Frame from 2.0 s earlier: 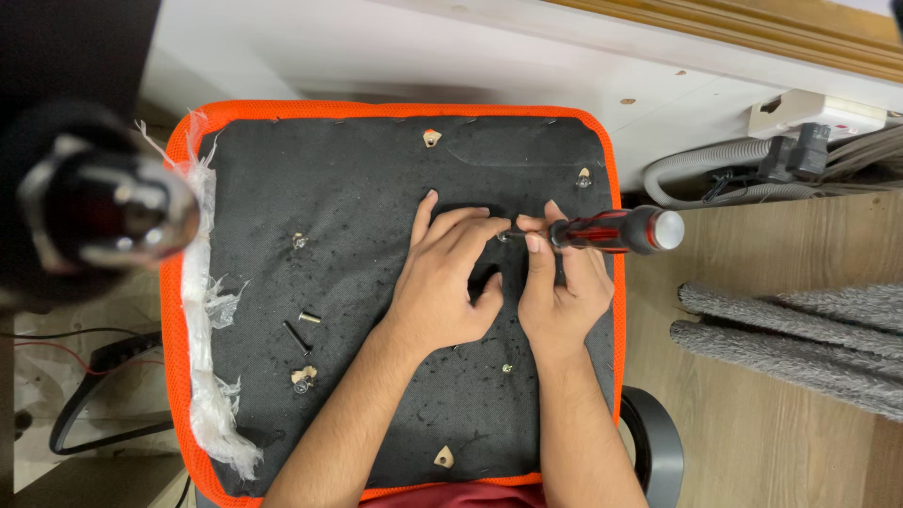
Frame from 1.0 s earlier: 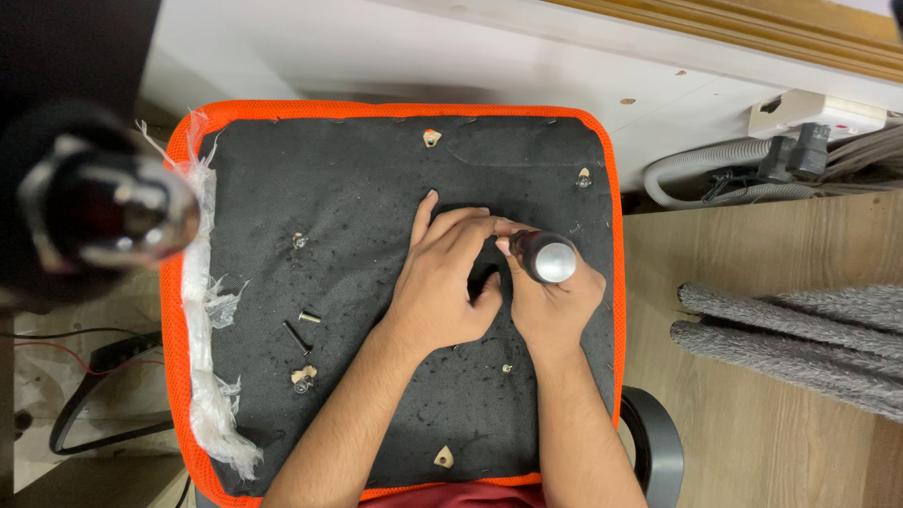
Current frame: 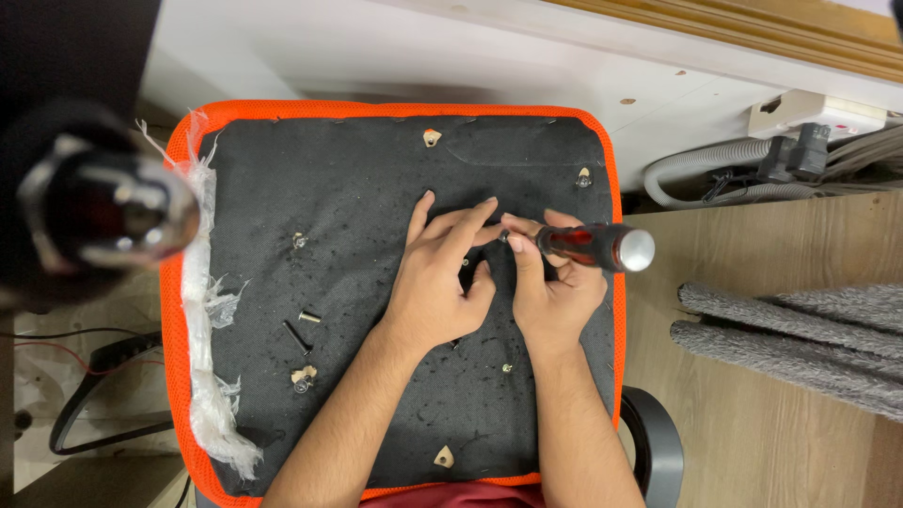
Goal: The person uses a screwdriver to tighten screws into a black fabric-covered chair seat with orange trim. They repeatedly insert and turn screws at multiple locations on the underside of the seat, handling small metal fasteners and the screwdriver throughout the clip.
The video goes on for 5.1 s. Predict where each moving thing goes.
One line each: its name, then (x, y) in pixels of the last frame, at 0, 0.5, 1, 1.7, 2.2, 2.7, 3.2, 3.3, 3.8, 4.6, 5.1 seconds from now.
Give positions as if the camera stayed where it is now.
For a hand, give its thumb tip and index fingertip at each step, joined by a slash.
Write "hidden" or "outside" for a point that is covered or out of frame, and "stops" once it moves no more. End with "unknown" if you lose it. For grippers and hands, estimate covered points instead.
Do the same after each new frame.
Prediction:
red and black screwdriver: (576, 244) (628, 243) (499, 190) (452, 206) (449, 194) stops
left hand: (482, 267)/(490, 200) (484, 257)/(507, 218) (488, 250)/(498, 221) (466, 258)/(482, 228) (492, 262)/(488, 202) (486, 262)/(490, 201) (484, 261)/(489, 204) (484, 262)/(489, 205) (486, 270)/(494, 208) stops
right hand: (519, 237)/(539, 222) (548, 242)/(545, 229) (528, 230)/(529, 209) (511, 260)/(487, 259) (497, 239)/(511, 228) (496, 244)/(517, 211) (504, 245)/(517, 203) (508, 255)/(526, 202) (503, 246)/(543, 193) (509, 243)/(543, 186) (509, 243)/(534, 195)

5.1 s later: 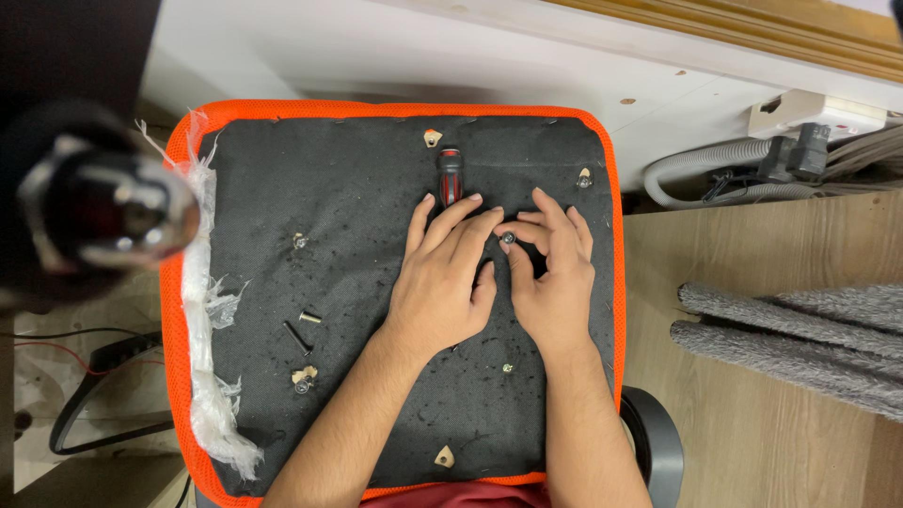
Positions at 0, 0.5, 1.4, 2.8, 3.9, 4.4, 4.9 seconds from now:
black screw: (506, 238) (508, 238) (507, 235) (526, 231) (509, 233) (507, 233) (511, 240)
left hand: (487, 268)/(496, 211) (487, 268)/(498, 216) (485, 261)/(492, 236) (491, 264)/(492, 238) (491, 260)/(491, 234) (492, 261)/(485, 210) (491, 260)/(484, 210)
right hand: (509, 242)/(534, 194) (513, 241)/(532, 200) (508, 239)/(513, 239) (527, 234)/(536, 241) (510, 237)/(516, 242) (510, 238)/(511, 240) (512, 244)/(515, 250)

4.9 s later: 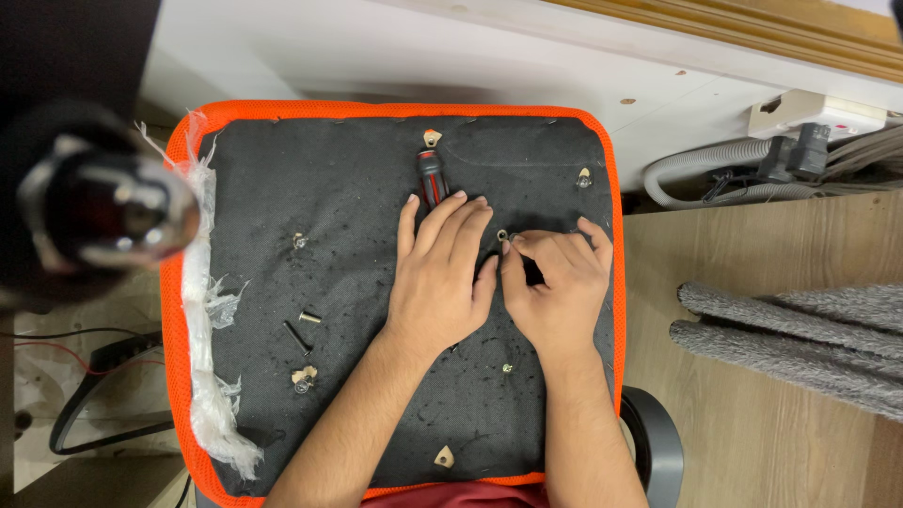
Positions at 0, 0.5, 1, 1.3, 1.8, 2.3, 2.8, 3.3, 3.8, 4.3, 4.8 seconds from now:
black screw: (511, 240) (522, 234) (524, 238) (508, 244) (517, 237) (521, 245) (503, 249) (530, 233) (524, 235) (516, 238) (516, 238)
left hand: (491, 260)/(484, 210) (493, 261)/(490, 235) (493, 261)/(491, 237) (488, 264)/(487, 221) (494, 262)/(489, 242) (494, 263)/(491, 237) (488, 262)/(477, 202) (491, 272)/(487, 235) (482, 284)/(473, 238) (467, 261)/(407, 196) (463, 261)/(386, 196)
right hand: (512, 244)/(515, 250) (522, 238)/(526, 247) (525, 243)/(530, 247) (509, 252)/(512, 253) (520, 242)/(522, 248) (524, 250)/(529, 257) (504, 257)/(508, 260) (553, 236)/(544, 236) (488, 245)/(522, 188) (503, 248)/(557, 187) (494, 245)/(546, 184)

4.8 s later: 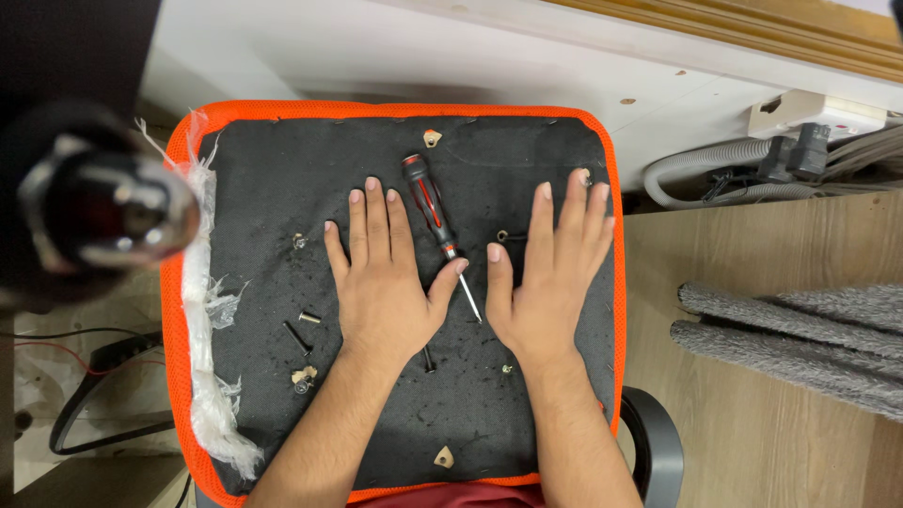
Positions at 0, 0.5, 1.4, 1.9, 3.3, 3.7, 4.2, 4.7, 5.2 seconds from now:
red and black screwdriver: (439, 226) (439, 226) (439, 226) (454, 225) (560, 287) (531, 286) (506, 281) (539, 302) (521, 301)
left hand: (462, 262)/(386, 197) (454, 261)/(386, 198) (457, 266)/(397, 204) (436, 271)/(436, 224) (463, 266)/(463, 255) stops
right hand: (494, 245)/(545, 184) (473, 248)/(508, 188) (481, 254)/(550, 202) (443, 271)/(467, 231) (502, 269)/(517, 243) (483, 276)/(492, 249) (466, 265)/(467, 263) (489, 288)/(509, 248) (467, 288)/(480, 256)

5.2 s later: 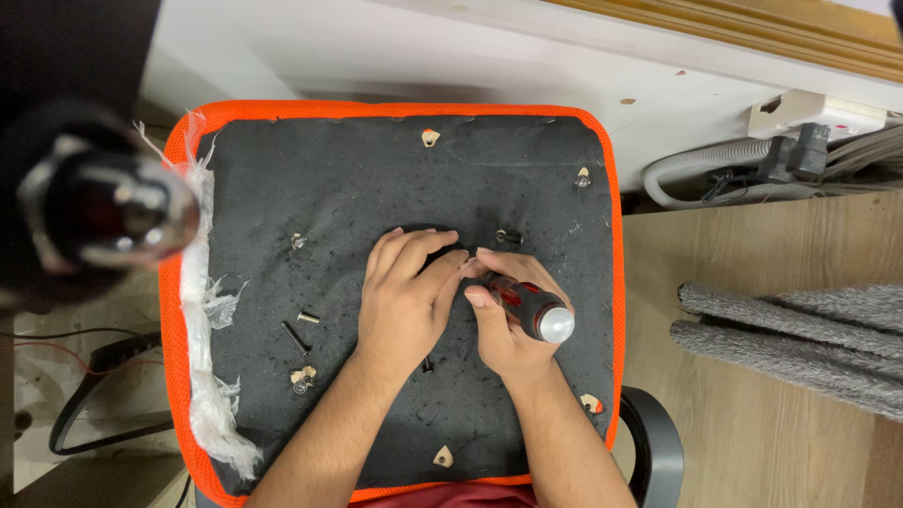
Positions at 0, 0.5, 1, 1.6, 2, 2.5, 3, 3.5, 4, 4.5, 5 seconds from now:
red and black screwdriver: (521, 301) (534, 298) (546, 309) (554, 284) (552, 309) (555, 324) (551, 309) (556, 285) (565, 303) (538, 328) (532, 312)
right hand: (467, 287)/(480, 255) (481, 286)/(504, 235) (578, 355)/(530, 292) (628, 314)/(564, 280) (632, 319)/(545, 309) (638, 326)/(542, 315) (625, 342)/(537, 306) (660, 314)/(572, 271) (661, 315)/(560, 300) (599, 348)/(522, 326) (615, 363)/(564, 286)

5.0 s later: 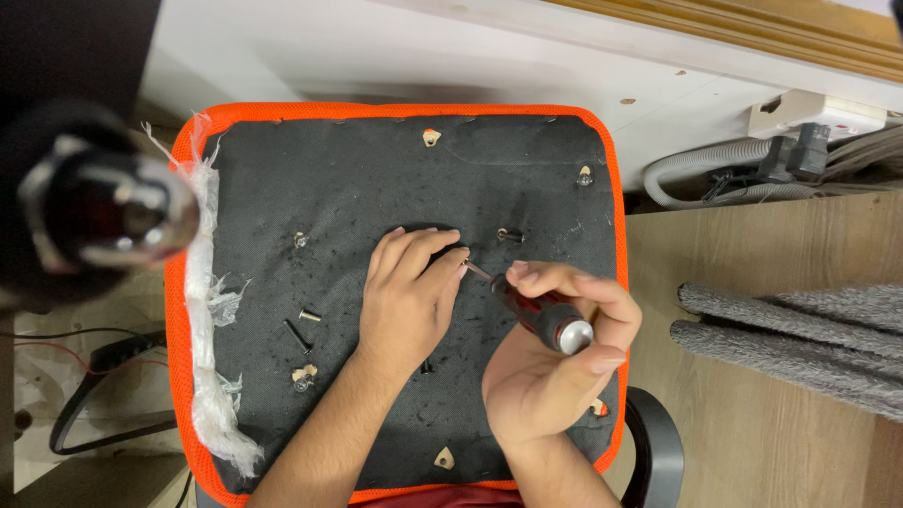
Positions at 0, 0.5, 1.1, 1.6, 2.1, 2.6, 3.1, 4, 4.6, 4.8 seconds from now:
red and black screwdriver: (533, 309) (546, 331) (540, 346) (533, 362) (533, 356) (547, 344) (548, 338) (561, 337) (569, 318) (571, 319)
left hand: (464, 268)/(464, 249) (463, 268)/(463, 251) (464, 269)/(463, 252) (460, 270)/(462, 253) (463, 269)/(461, 254) (464, 270)/(461, 255) (471, 275)/(467, 254) (481, 274)/(478, 255) (494, 276)/(499, 259) (499, 278)/(498, 262)
right hand: (617, 360)/(566, 284) (589, 344)/(539, 334) (582, 354)/(516, 350) (571, 346)/(510, 362) (568, 355)/(517, 350) (611, 400)/(540, 332) (620, 390)/(549, 321) (562, 381)/(562, 312) (528, 308)/(581, 276) (537, 314)/(589, 270)

